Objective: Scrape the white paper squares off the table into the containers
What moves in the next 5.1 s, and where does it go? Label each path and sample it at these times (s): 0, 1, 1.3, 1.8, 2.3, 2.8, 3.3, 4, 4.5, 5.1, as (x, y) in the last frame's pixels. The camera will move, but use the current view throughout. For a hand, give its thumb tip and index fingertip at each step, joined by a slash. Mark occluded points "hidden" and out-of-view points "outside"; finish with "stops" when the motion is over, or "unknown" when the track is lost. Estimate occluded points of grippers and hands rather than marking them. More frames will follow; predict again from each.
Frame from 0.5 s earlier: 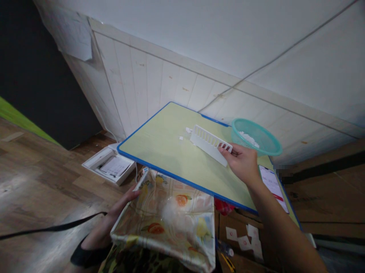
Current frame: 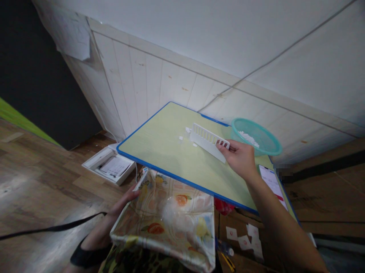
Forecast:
white slotted plastic scraper: (209, 143) (211, 149) (215, 147) (218, 146) (214, 149) (218, 150) (217, 153) (211, 157) (207, 162) (221, 181)
left hand: (142, 190)/(149, 188) (142, 188)/(145, 181) (141, 190)/(147, 185) stops
right hand: (220, 146)/(217, 145) (224, 152)/(222, 152) (225, 149)/(224, 149) (230, 148)/(228, 146) (226, 151)/(224, 149) (229, 159)/(227, 154) (229, 164)/(226, 159) (224, 166)/(220, 163) (221, 170)/(218, 167) (236, 189)/(232, 186)

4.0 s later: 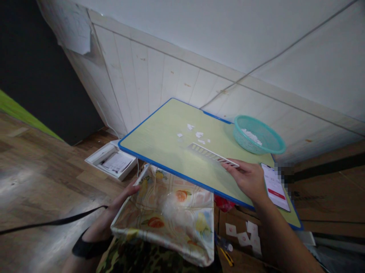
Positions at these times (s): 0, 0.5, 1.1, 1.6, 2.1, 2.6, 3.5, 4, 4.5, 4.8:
white slotted plastic scraper: (213, 155) (208, 160) (222, 178) (220, 184) (229, 184) (228, 180) (211, 180) (215, 177) (205, 140) (206, 142)
right hand: (225, 164)/(222, 161) (223, 168)/(219, 165) (238, 187)/(233, 184) (235, 194)/(229, 190) (246, 195)/(242, 191) (242, 190)/(240, 186) (228, 188)/(221, 185) (230, 184)/(226, 181) (216, 147)/(214, 143) (217, 149)/(214, 145)

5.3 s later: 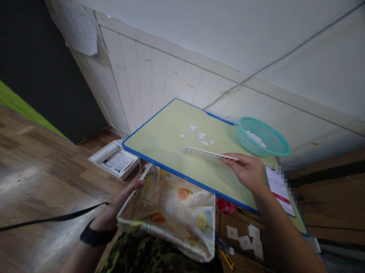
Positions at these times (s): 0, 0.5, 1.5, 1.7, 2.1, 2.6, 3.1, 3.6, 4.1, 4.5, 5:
white slotted plastic scraper: (210, 154) (218, 163) (221, 156) (222, 154) (222, 154) (223, 157) (226, 173) (228, 170) (220, 159) (214, 158) (217, 178)
tray lined with fruit-print plastic: (171, 211) (172, 212) (182, 220) (183, 221) (182, 219) (183, 219) (184, 218) (183, 216) (180, 215) stops
left hand: (150, 179)/(156, 171) (149, 181)/(155, 172) (155, 191)/(159, 182) (155, 191)/(160, 185) (155, 192)/(160, 187) unknown
right hand: (223, 160)/(220, 157) (233, 169)/(231, 166) (236, 158)/(233, 154) (238, 157)/(235, 153) (241, 156)/(236, 151) (241, 158)/(236, 153) (242, 181)/(238, 178) (243, 178)/(241, 175) (234, 167)/(231, 164) (228, 167)/(226, 164) (234, 186)/(230, 184)

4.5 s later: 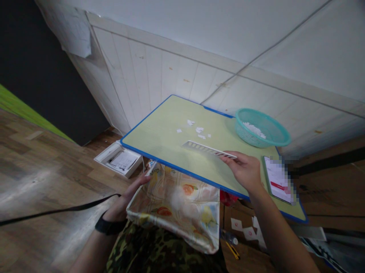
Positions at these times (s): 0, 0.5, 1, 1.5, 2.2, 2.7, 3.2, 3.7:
white slotted plastic scraper: (209, 150) (212, 169) (216, 156) (207, 149) (205, 143) (207, 156) (208, 167) (211, 165)
right hand: (223, 158)/(221, 155) (229, 176)/(225, 174) (231, 164)/(229, 160) (221, 155)/(218, 153) (218, 148)/(215, 145) (221, 161)/(216, 160) (224, 173)/(221, 172) (226, 172)/(222, 170)

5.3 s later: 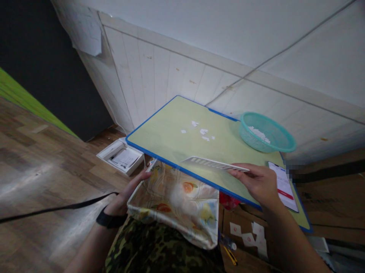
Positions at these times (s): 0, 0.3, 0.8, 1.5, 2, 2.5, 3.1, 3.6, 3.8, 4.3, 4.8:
white slotted plastic scraper: (215, 165) (220, 165) (223, 165) (204, 136) (232, 153) (243, 143) (236, 147) (226, 141) (227, 140) (222, 145) (221, 146)
white paper square: (184, 131) (184, 131) (184, 131) (192, 143) (198, 152) (212, 143) stops
right hand: (230, 170)/(228, 167) (235, 174)/(232, 171) (238, 172)/(237, 168) (216, 138)/(214, 136) (246, 157)/(245, 153) (256, 147)/(256, 145) (249, 151)/(248, 148) (238, 148)/(237, 145) (238, 147)/(238, 143) (234, 152)/(233, 148) (234, 156)/(232, 152)

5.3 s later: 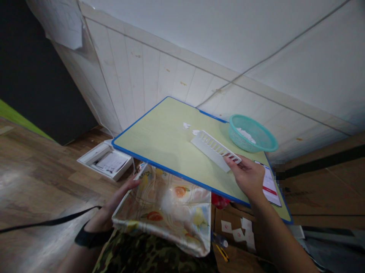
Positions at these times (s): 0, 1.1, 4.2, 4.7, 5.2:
white slotted plastic scraper: (216, 150) (200, 160) (182, 127) (194, 155) (214, 169)
right hand: (228, 160)/(226, 156) (216, 166)/(212, 164) (194, 136)/(191, 133) (209, 160)/(204, 159) (228, 176)/(224, 174)

